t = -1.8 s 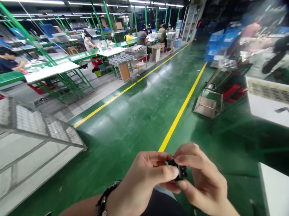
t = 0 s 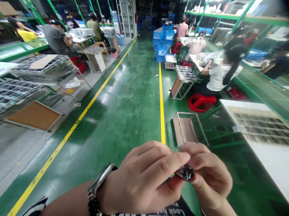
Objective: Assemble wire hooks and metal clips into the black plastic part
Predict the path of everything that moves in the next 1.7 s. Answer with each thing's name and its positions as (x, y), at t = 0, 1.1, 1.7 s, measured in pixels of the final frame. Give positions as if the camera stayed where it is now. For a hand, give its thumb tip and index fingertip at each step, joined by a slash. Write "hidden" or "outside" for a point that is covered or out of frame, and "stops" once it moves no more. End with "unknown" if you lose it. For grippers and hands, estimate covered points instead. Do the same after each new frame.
small black plastic part: (184, 172) (165, 48) (171, 35)
left hand: (180, 172)/(189, 158) (162, 48)/(164, 43) (168, 36)/(169, 32)
right hand: (192, 176)/(191, 170) (164, 52)/(166, 50) (170, 37)/(171, 36)

